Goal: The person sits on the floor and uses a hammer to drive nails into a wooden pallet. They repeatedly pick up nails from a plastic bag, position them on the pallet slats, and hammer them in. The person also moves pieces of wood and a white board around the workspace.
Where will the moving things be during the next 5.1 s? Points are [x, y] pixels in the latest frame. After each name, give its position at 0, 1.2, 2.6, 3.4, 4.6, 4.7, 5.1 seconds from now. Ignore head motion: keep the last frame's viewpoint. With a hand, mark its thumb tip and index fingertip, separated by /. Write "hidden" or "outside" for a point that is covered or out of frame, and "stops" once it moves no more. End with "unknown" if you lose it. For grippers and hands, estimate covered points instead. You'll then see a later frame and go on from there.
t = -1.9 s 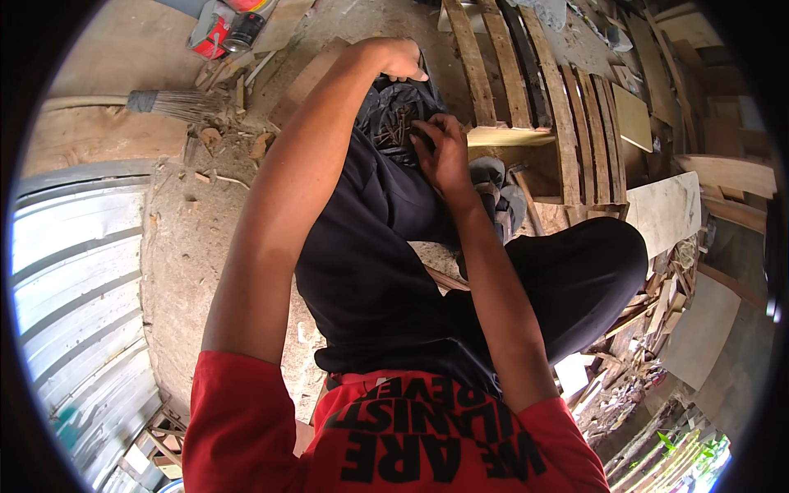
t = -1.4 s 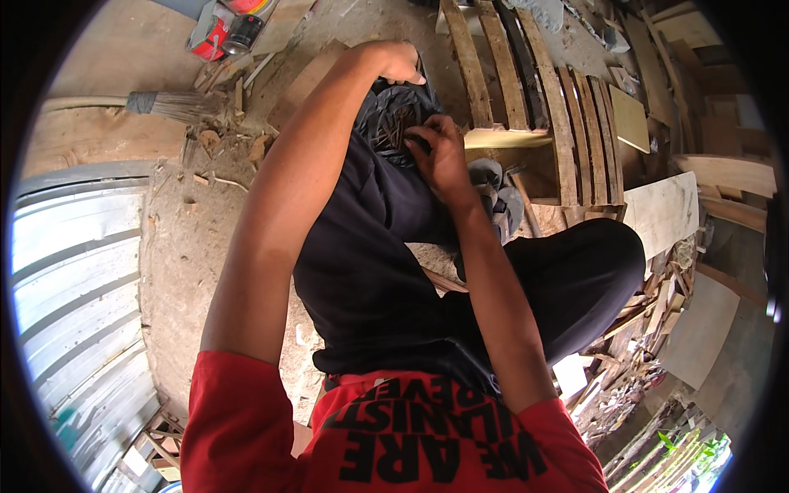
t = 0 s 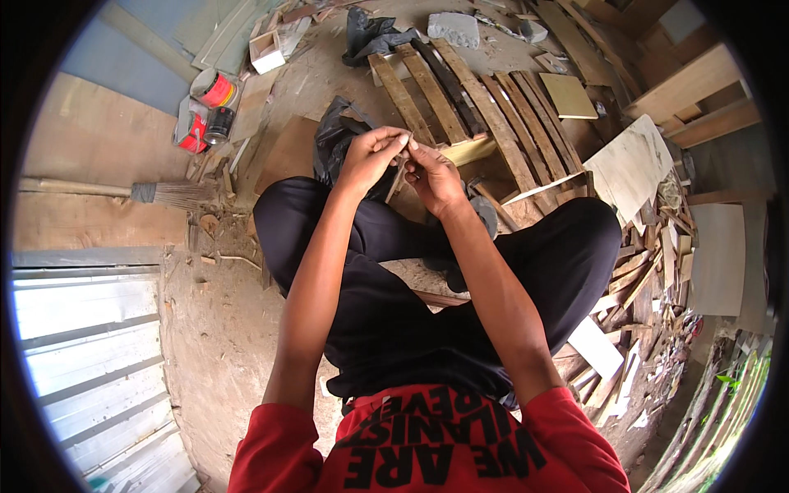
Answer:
wooden-handled claw hammer: [491, 201] [486, 200] [443, 232] [385, 213] [442, 209] [444, 207] [442, 201]
brown plywood box: [308, 160] [308, 160] [328, 176] stops
small rusty nail: [408, 142] [372, 172] [374, 195] [369, 204] [377, 168] [380, 168] [385, 166]
left hand: [408, 139]/[412, 137] [374, 173]/[375, 169] [376, 199]/[373, 190] [374, 218]/[370, 206] [376, 172]/[373, 170] [378, 173]/[375, 171] [382, 169]/[379, 164]
right hand: [414, 144]/[406, 146] [490, 215]/[496, 210] [448, 257]/[453, 261] [382, 253]/[385, 262] [435, 238]/[440, 251] [435, 236]/[439, 250] [432, 230]/[435, 246]

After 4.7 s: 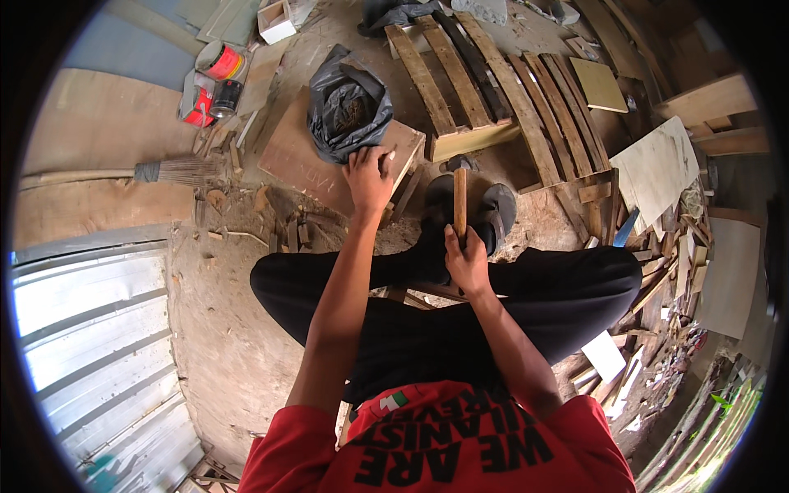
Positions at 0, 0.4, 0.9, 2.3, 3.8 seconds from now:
brown plywood box: [335, 160] [335, 160] [335, 160] [345, 139] [342, 140]
small rusty nail: [393, 150] [399, 148] [400, 153] [331, 181] hidden
left hand: [391, 155]/[388, 153] [395, 151]/[392, 146] [396, 158]/[394, 153] [329, 172]/[331, 174] [389, 182]/[385, 165]

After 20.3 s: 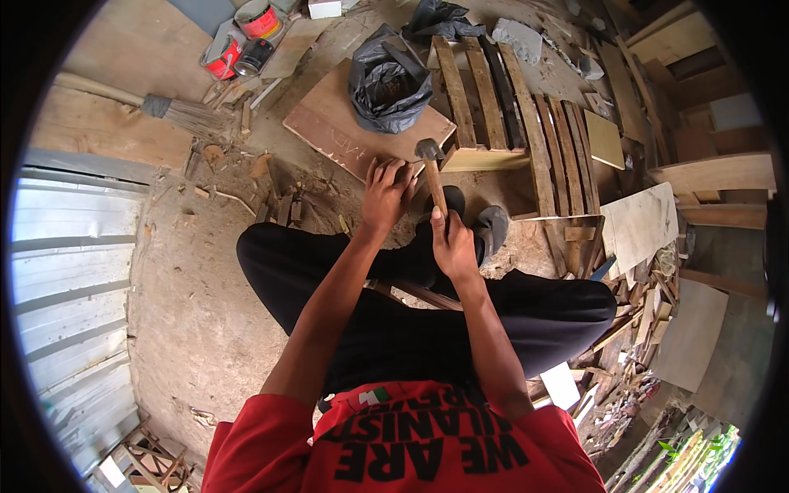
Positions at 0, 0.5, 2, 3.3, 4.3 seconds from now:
wooden-handled claw hammer: [435, 187] [443, 185] [512, 178] [568, 163] [563, 165]
small rusty nail: [415, 163] [416, 160] hidden [515, 134] [505, 148]
left hand: [412, 181]/[411, 165] [411, 180]/[410, 165] [439, 91]/[438, 83] [517, 135]/[518, 135] [499, 149]/[504, 143]
right hand: [435, 210]/[443, 222] [439, 208]/[443, 221] [508, 197]/[481, 211] [553, 170]/[549, 179] [548, 168]/[542, 181]

